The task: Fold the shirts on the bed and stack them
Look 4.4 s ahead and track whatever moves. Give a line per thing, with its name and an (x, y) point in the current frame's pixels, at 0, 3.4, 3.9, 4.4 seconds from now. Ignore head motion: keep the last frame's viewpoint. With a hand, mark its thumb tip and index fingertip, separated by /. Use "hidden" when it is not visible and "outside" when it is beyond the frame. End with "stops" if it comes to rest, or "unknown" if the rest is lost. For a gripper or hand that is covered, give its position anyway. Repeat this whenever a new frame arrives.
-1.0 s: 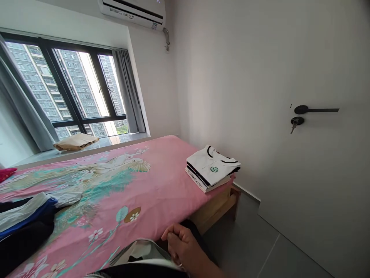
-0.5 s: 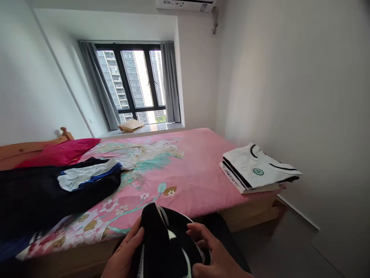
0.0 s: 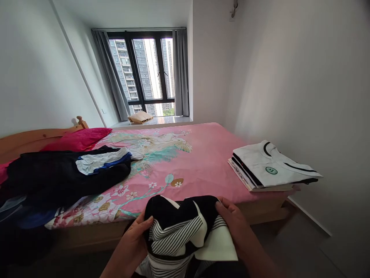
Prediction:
black and cream striped shirt: (182, 233) (192, 236) (199, 216) (178, 245)
left hand: (157, 218)/(157, 199) (166, 208)/(168, 211) (188, 231)/(186, 233) (127, 220)/(129, 212)

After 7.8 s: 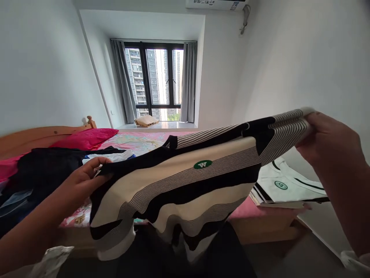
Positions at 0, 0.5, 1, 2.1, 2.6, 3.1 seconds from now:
black and cream striped shirt: (185, 189) (172, 211) (185, 169) (186, 197) (192, 208) (192, 209)
left hand: (114, 173)/(112, 166) (116, 175)/(108, 174) unknown
right hand: (294, 132)/(293, 128) (241, 141)/(241, 145) (221, 118)/(221, 117) (234, 227)/(234, 228) (266, 247)/(272, 247) (232, 259)/(228, 253)

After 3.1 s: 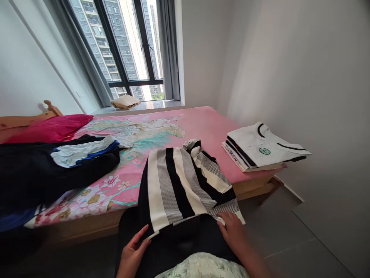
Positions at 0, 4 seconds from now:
black and cream striped shirt: (182, 187) (179, 79)
left hand: (149, 238)/(147, 226) outside
right hand: (220, 220)/(216, 216) outside

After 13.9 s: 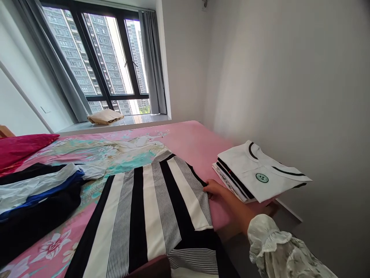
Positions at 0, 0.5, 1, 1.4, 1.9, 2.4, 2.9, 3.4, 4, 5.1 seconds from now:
black and cream striped shirt: (147, 220) (155, 215) (155, 215) (155, 215) (155, 215) (155, 215) (155, 215) (158, 200) (154, 193) (149, 191)
right hand: (202, 191)/(202, 188) (184, 208)/(182, 197) (183, 209)/(184, 196) (200, 195)/(204, 184) (172, 177)/(176, 170) (169, 172)/(167, 166) (173, 164)/(174, 160) (161, 151)/(163, 152) (164, 154)/(165, 152) (161, 170)/(165, 164)

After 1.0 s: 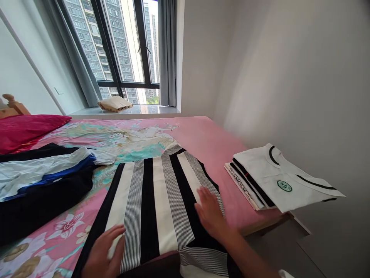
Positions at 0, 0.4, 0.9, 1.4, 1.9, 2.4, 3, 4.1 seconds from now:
black and cream striped shirt: (156, 212) (156, 212) (156, 212) (156, 212) (156, 212) (164, 192) (162, 185) (158, 182)
left hand: (136, 232)/(136, 221) (104, 236)/(102, 220) (137, 182)/(133, 175) (138, 176)/(140, 169) (139, 163)/(133, 160) (159, 172)/(161, 165) (159, 172)/(161, 164) (145, 167)/(141, 162)
right hand: (196, 206)/(197, 192) (212, 193)/(216, 183) (182, 171)/(186, 165) (179, 166)/(178, 160) (183, 158)/(184, 154) (172, 144)/(173, 145) (176, 146)/(177, 145) (171, 163)/(175, 157)

